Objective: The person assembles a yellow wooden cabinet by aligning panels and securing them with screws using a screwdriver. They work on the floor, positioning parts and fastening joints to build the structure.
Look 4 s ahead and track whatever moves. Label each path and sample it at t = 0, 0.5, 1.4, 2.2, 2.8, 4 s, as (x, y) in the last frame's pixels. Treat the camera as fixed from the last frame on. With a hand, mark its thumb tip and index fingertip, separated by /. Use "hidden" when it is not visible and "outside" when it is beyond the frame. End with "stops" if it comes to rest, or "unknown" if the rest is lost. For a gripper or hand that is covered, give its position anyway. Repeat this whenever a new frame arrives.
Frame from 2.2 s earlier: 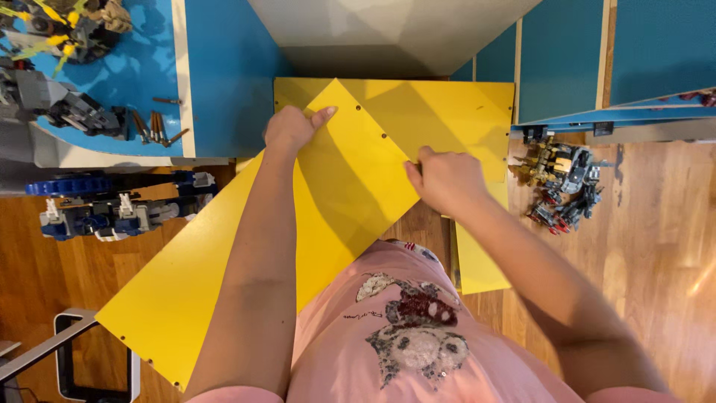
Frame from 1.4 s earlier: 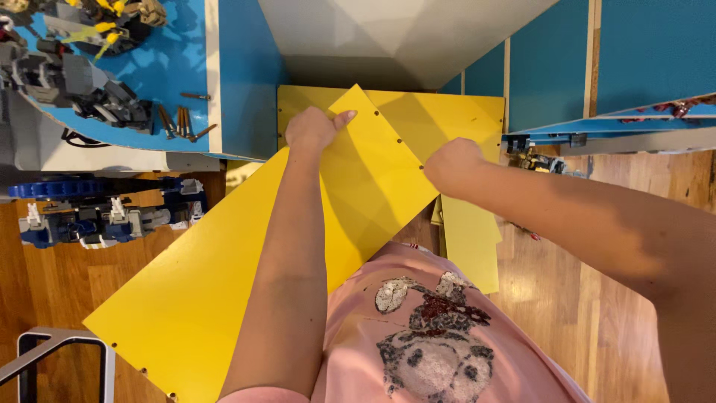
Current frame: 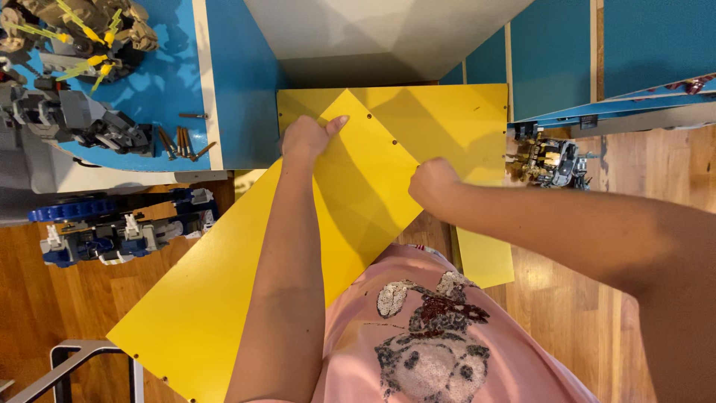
black screwdriver: hidden hidden hidden (442, 177) (440, 167) (428, 175)
left hand: (347, 119)/(318, 141) (345, 121)/(317, 145) (344, 124)/(316, 144) (340, 126)/(310, 147) (338, 131)/(307, 149) (336, 131)/(306, 151)
right hand: (436, 195)/(435, 195) (448, 175)/(445, 175) (423, 200)/(420, 198) (443, 175)/(432, 180) (444, 172)/(449, 171) (436, 179)/(444, 180)

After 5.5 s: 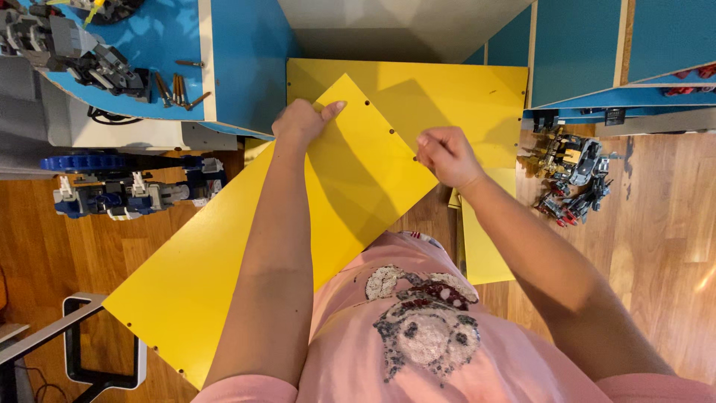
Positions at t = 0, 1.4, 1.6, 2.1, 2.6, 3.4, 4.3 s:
right hand: (418, 139)/(428, 161) (416, 136)/(431, 145) (427, 150)/(447, 154) (435, 170)/(438, 160) (436, 166)/(442, 164) (441, 172)/(442, 172) (440, 185)/(444, 188)

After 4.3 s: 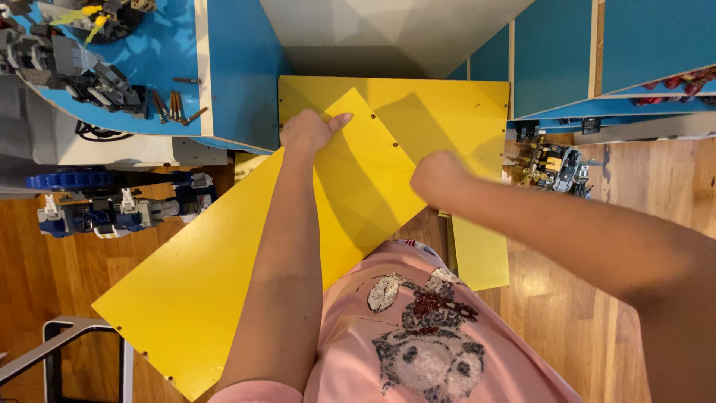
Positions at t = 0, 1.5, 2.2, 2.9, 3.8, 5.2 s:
right hand: (439, 189)/(443, 192) (435, 189)/(434, 187) (433, 186)/(428, 185) (437, 182)/(432, 180) (422, 167)/(425, 176) (435, 175)/(437, 173)

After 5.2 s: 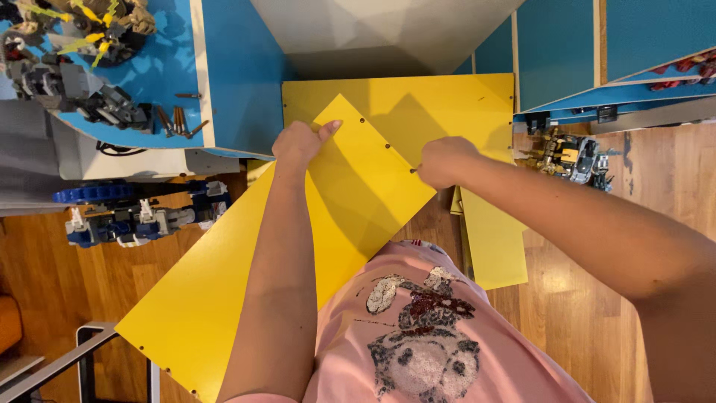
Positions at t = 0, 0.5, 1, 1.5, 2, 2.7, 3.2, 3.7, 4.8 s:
black screwdriver: (418, 170) (434, 173) (446, 176) (442, 177) (437, 178) (437, 179) (428, 179) (419, 180) hidden
right hand: (435, 175)/(438, 172) (426, 186)/(427, 184) (441, 175)/(437, 183) (430, 181)/(419, 177) (424, 182)/(428, 170) (442, 184)/(447, 180) (436, 184)/(438, 179) (427, 194)/(427, 185) (423, 178)/(437, 167)

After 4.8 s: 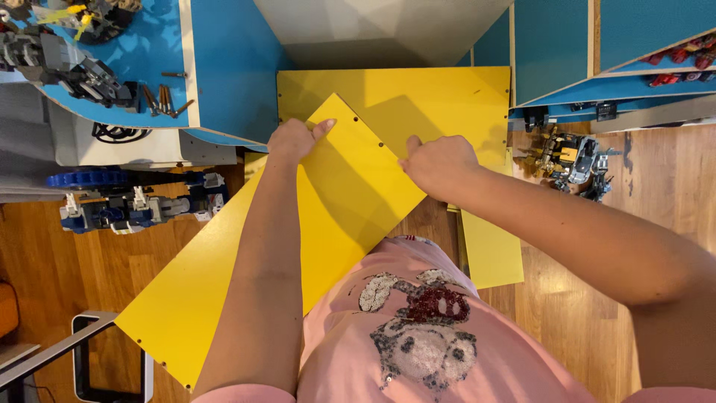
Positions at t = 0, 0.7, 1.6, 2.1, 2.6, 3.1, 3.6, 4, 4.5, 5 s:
right hand: (413, 167)/(428, 156) (410, 161)/(423, 156) (406, 167)/(395, 158) (422, 175)/(409, 170) (419, 165)/(415, 159) (421, 168)/(412, 154) (409, 165)/(416, 154) (410, 152)/(420, 146) (406, 157)/(419, 159) (408, 164)/(420, 156)

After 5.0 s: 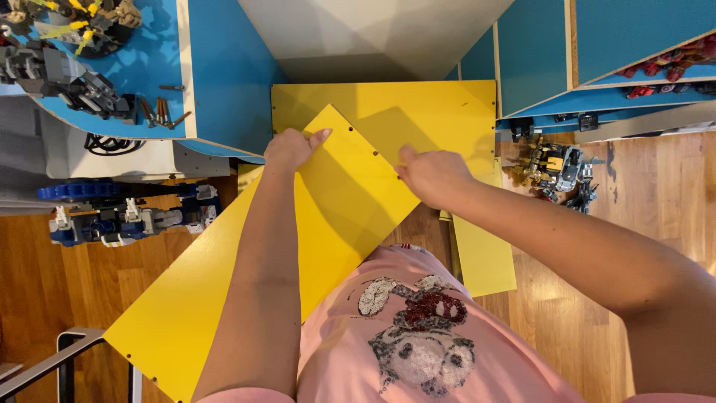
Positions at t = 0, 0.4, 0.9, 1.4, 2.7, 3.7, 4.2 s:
right hand: (404, 171)/(415, 163) (412, 184)/(399, 176) (409, 176)/(402, 165) (409, 177)/(402, 173) (411, 189)/(412, 177) (407, 183)/(420, 171) (408, 178)/(420, 172)

